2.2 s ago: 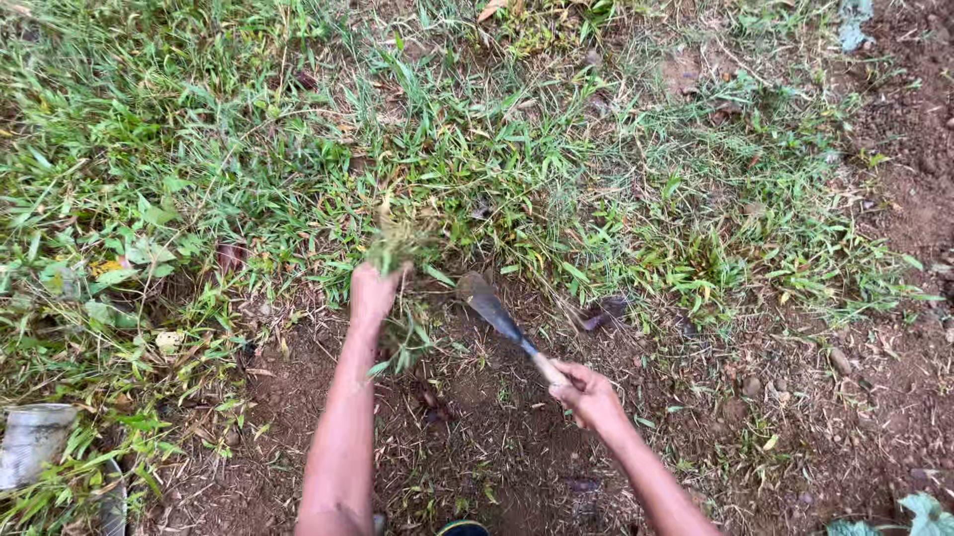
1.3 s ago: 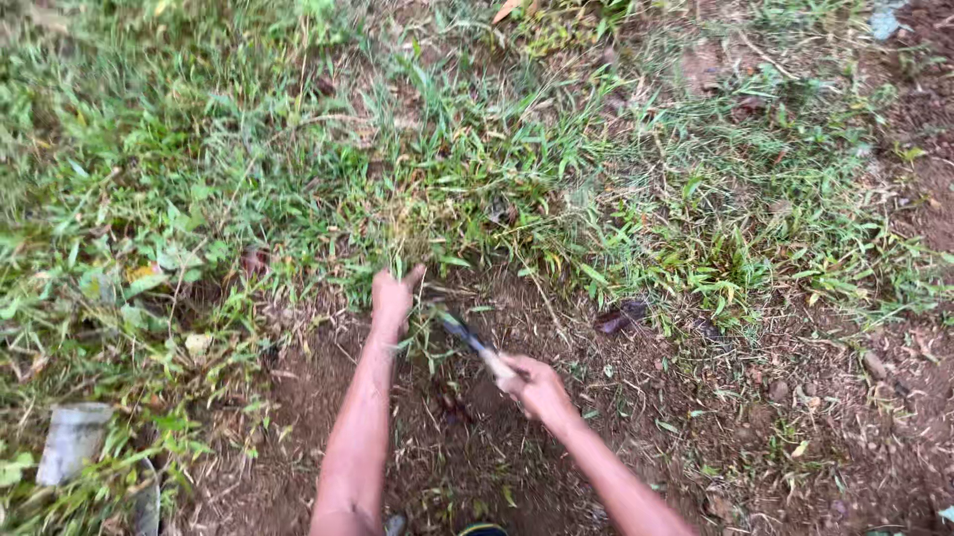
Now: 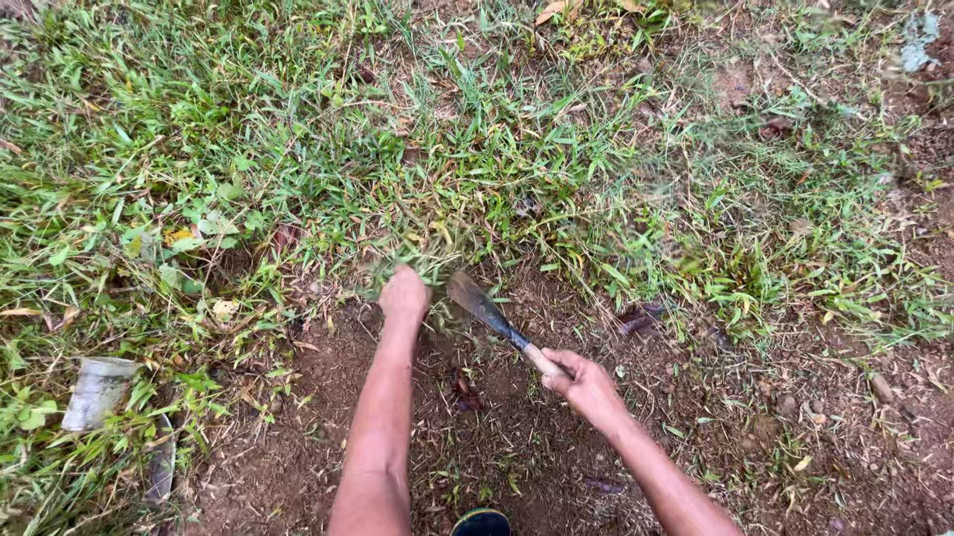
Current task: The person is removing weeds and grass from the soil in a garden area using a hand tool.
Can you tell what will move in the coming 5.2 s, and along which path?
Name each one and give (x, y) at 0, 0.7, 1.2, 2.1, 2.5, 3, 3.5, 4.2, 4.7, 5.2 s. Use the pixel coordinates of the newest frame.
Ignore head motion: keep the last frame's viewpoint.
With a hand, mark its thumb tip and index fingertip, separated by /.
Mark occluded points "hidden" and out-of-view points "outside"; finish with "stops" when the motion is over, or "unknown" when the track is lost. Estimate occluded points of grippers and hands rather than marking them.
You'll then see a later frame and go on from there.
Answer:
wooden-handled weeding knife: (510, 332) (466, 312) (447, 268) (471, 298) (483, 322) (528, 373) (473, 384) (448, 386) (441, 396) (528, 373)
bunch of grass and weeds: (423, 261) (396, 260) (386, 255) (400, 270) (381, 262) (408, 296) (370, 296) (364, 295) (364, 306) (370, 276)
left hand: (412, 281)/(406, 281) (400, 286)/(398, 276) (393, 289)/(393, 274) (401, 297)/(394, 276) (389, 278)/(390, 270) (399, 318)/(398, 306) (379, 321)/(377, 323) (386, 319)/(377, 314) (383, 320)/(382, 320) (388, 300)/(386, 292)
right hand: (545, 382)/(543, 354) (497, 353)/(495, 328) (482, 313)/(479, 293) (518, 334)/(509, 314) (507, 352)/(504, 331) (571, 431)/(568, 397) (503, 424)/(497, 396) (477, 424)/(480, 397) (463, 429)/(464, 404) (558, 428)/(556, 400)

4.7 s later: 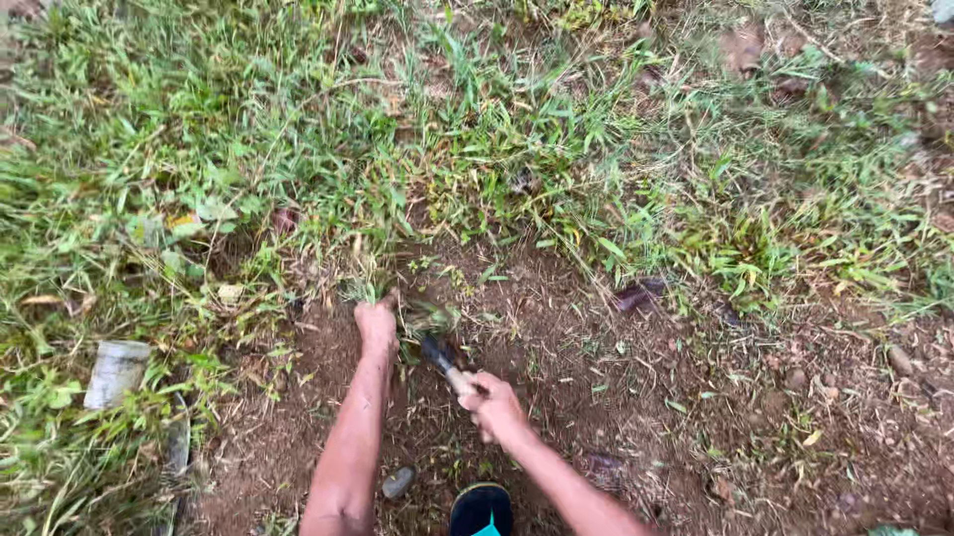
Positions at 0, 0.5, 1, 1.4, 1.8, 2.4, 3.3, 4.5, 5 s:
wooden-handled weeding knife: (444, 362) (531, 338) (585, 350) (609, 349) (592, 354) (547, 308) (577, 266) (641, 348) (593, 291)
bunch of grass and weeds: (370, 278) (369, 245) (497, 253) (490, 247) (495, 249) (533, 239) (511, 188) (569, 240) (554, 237)
left hand: (388, 292)/(388, 292) (387, 268)/(386, 261) (502, 271)/(495, 269) (490, 259)/(480, 262) (490, 271)/(489, 273) (528, 246)/(515, 255) (527, 208)/(520, 207) (548, 251)/(547, 252) (562, 259)/(553, 246)
right hand: (466, 392)/(467, 369) (560, 391)/(559, 364) (611, 409)/(619, 380) (628, 409)/(632, 382) (609, 397)/(609, 370) (553, 329)/(559, 305) (597, 321)/(604, 296) (660, 388)/(659, 366) (621, 341)/(625, 318)

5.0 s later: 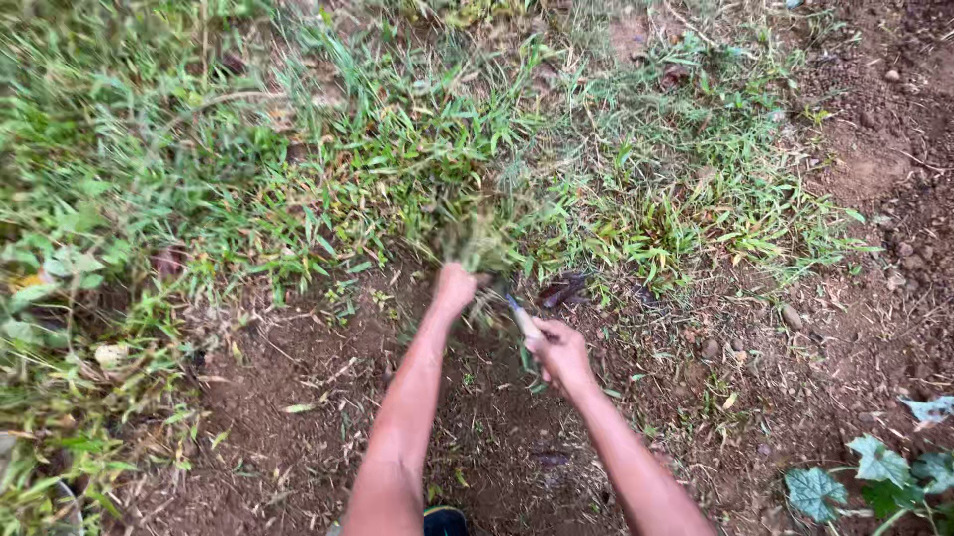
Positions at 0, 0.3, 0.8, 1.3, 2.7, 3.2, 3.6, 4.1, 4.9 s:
wooden-handled weeding knife: (514, 305) (521, 301) (562, 377) hidden outside (755, 449) (678, 379) (638, 326) (549, 247)
bunch of grass and weeds: (474, 250) (452, 209) (578, 290) (69, 486) hidden hidden hidden hidden hidden
left hand: (484, 272)/(474, 259) (476, 239)/(473, 231) (574, 332)/(559, 321) (79, 510)/(45, 499) (601, 403)/(587, 377) (679, 363)/(670, 344) (532, 303)/(529, 297) (574, 270)/(576, 254) (501, 253)/(498, 255)
right hand: (546, 354)/(549, 329) (555, 360)/(553, 328) (585, 448)/(584, 410) outside outside outside/(782, 487) (705, 445)/(700, 420) (658, 395)/(659, 377) (570, 294)/(572, 264)

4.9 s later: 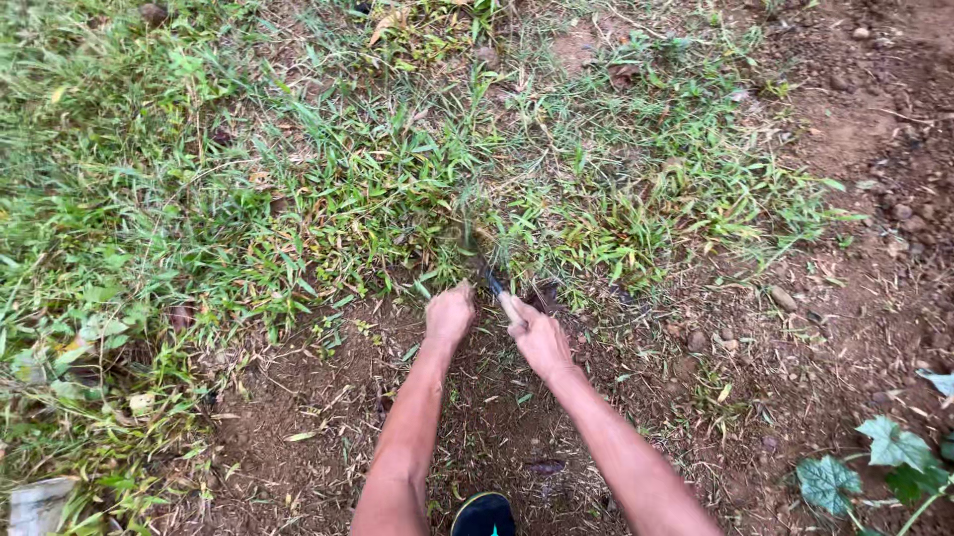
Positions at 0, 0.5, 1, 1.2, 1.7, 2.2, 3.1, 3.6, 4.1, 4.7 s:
wooden-handled weeding knife: (496, 289) (499, 295) (599, 344) (552, 330) (526, 328) (530, 346) (570, 364) (521, 332) (462, 321) (478, 319)
left hand: (461, 295)/(460, 297) (453, 275)/(455, 286) (478, 272)/(481, 274) (471, 262)/(471, 274) (455, 288)/(440, 282) (448, 283)/(454, 279) (501, 265)/(496, 276) (453, 354)/(452, 356) (459, 367)/(459, 364) (414, 241)/(422, 253)
right hand: (521, 333)/(522, 301) (536, 342)/(537, 317) (622, 396)/(626, 366) (579, 375)/(579, 350) (559, 373)/(556, 350) (564, 383)/(556, 361) (600, 413)/(600, 385) (567, 380)/(562, 352) (502, 354)/(491, 327) (514, 364)/(513, 333)

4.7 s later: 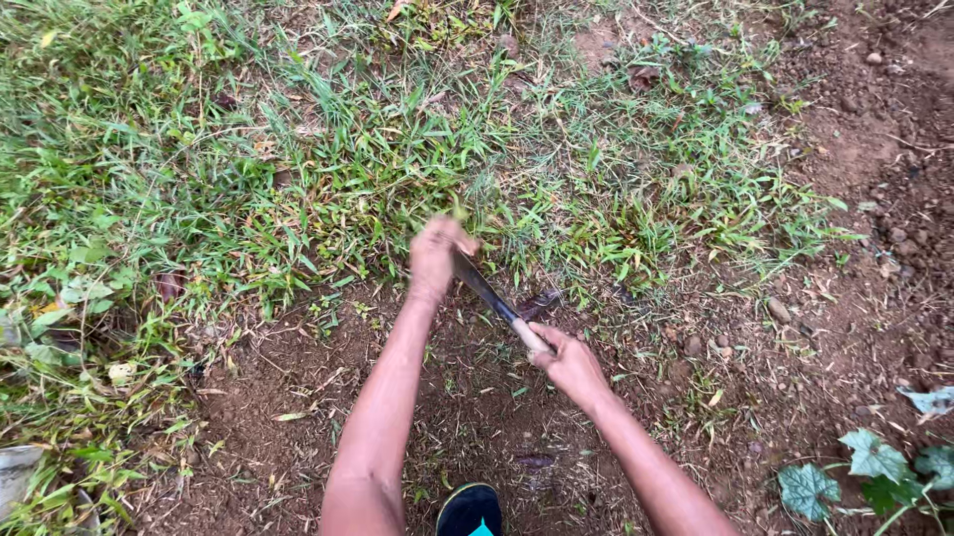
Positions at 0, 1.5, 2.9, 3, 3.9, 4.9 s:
wooden-handled weeding knife: (504, 310) (543, 305) (565, 311) (567, 309) (585, 308) (531, 288)
bunch of grass and weeds: hidden (540, 398) (489, 201) (481, 201) (450, 226) (441, 221)
left hand: (450, 223)/(456, 237) (498, 365)/(514, 368) (470, 219)/(475, 217) (479, 222)/(476, 229) (459, 243)/(448, 243) (430, 257)/(437, 268)
right hand: (537, 358)/(538, 327) (577, 357)/(576, 327) (595, 362)/(596, 335) (595, 358)/(600, 334) (620, 357)/(615, 335) (547, 325)/(547, 305)

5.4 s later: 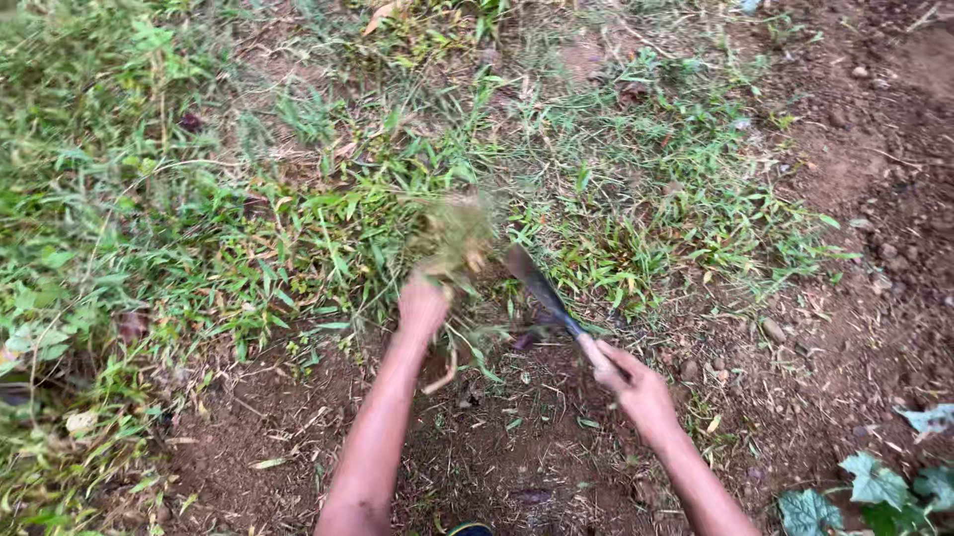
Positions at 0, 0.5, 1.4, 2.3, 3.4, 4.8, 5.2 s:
wooden-handled weeding knife: (568, 323) (580, 357) (576, 343) (572, 314) (534, 333) (580, 275) (624, 280)
bunch of grass and weeds: (452, 247) (440, 253) (478, 240) (447, 221) (422, 239) (490, 205) (563, 252)
left hand: (441, 282)/(433, 261) (446, 283)/(439, 282) (458, 263)/(451, 247) (451, 254)/(449, 249) (404, 275)/(403, 276) (527, 229)/(478, 213) (602, 276)/(570, 270)
right hand: (595, 374)/(601, 342) (593, 404)/(594, 377) (612, 390)/(609, 366) (591, 353)/(588, 334) (573, 378)/(569, 353) (607, 327)/(598, 307) (638, 359)/(634, 339)

